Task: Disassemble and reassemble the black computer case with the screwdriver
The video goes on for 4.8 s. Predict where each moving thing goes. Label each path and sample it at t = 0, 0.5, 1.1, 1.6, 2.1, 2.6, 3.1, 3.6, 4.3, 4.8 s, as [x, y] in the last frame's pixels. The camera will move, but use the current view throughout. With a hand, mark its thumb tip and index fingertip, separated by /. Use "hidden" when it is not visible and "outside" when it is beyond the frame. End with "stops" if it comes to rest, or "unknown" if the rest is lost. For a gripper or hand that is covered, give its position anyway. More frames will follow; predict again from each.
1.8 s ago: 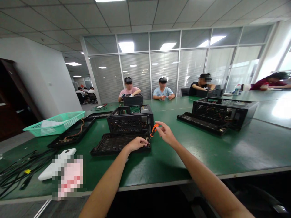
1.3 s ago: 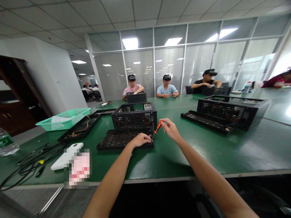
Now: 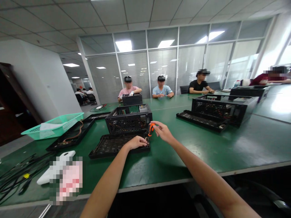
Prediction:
orange and black screwdriver: [151, 130] [151, 129] [151, 130] [151, 131] [151, 130] [154, 128] [153, 129] [153, 129] [150, 157] [146, 128]
open black computer case: [129, 119] [129, 119] [129, 119] [129, 119] [129, 119] [129, 119] [129, 119] [129, 119] [129, 118] [134, 109]
black case front panel: [119, 146] [119, 146] [119, 146] [119, 146] [119, 146] [119, 146] [119, 146] [119, 146] [119, 143] [130, 126]
left hand: [147, 145]/[148, 144] [147, 145]/[148, 144] [147, 145]/[149, 144] [147, 145]/[149, 144] [147, 147]/[149, 146] [147, 146]/[149, 146] [147, 146]/[149, 146] [147, 146]/[149, 146] [132, 145]/[134, 144] [139, 126]/[141, 125]
right hand: [154, 126]/[151, 123] [153, 127]/[151, 124] [152, 128]/[150, 123] [153, 128]/[152, 124] [152, 128]/[152, 124] [155, 126]/[155, 120] [155, 127]/[155, 124] [155, 126]/[156, 124] [143, 147]/[143, 152] [143, 125]/[142, 126]

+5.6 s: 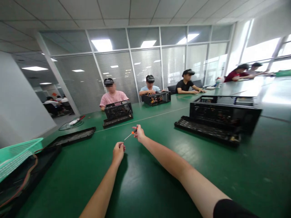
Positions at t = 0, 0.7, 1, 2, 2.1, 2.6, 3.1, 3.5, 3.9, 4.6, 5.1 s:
orange and black screwdriver: [134, 132] [219, 99] [212, 103] [105, 145] [102, 146] [160, 160] [155, 164] [151, 167] [152, 168] [153, 166] [159, 178]
open black computer case: [224, 115] [221, 112] [220, 112] [115, 153] [113, 156] [111, 161] stops
black case front panel: [206, 131] [206, 131] [203, 133] outside outside outside stops
left hand: [124, 143]/[124, 144] [161, 154]/[161, 154] [155, 150]/[156, 150] outside outside outside/[146, 210] outside/[150, 215] outside outside/[149, 215] outside/[149, 217] outside/[149, 213]
right hand: [138, 125]/[133, 128] [216, 100]/[220, 99] [212, 103]/[215, 106] [104, 150]/[112, 149] [104, 148]/[109, 147] [163, 167]/[168, 164] [159, 167]/[164, 165] [156, 170]/[161, 169] [157, 171]/[161, 168] [158, 170]/[161, 167] [167, 174]/[164, 170]

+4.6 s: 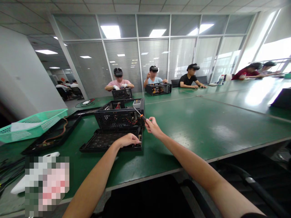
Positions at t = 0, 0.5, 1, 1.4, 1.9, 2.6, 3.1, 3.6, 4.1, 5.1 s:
orange and black screwdriver: [144, 119] [146, 120] [147, 128] [146, 129] [145, 130] [143, 131] [144, 130] [143, 131] [141, 128] [142, 128]
right hand: [146, 119]/[149, 121] [150, 117]/[149, 119] [146, 122]/[147, 127] [145, 123]/[146, 127] [144, 124]/[146, 128] [143, 123]/[143, 128] [143, 124]/[145, 128] [142, 124]/[143, 128] [143, 122]/[139, 118] [144, 121]/[141, 120]

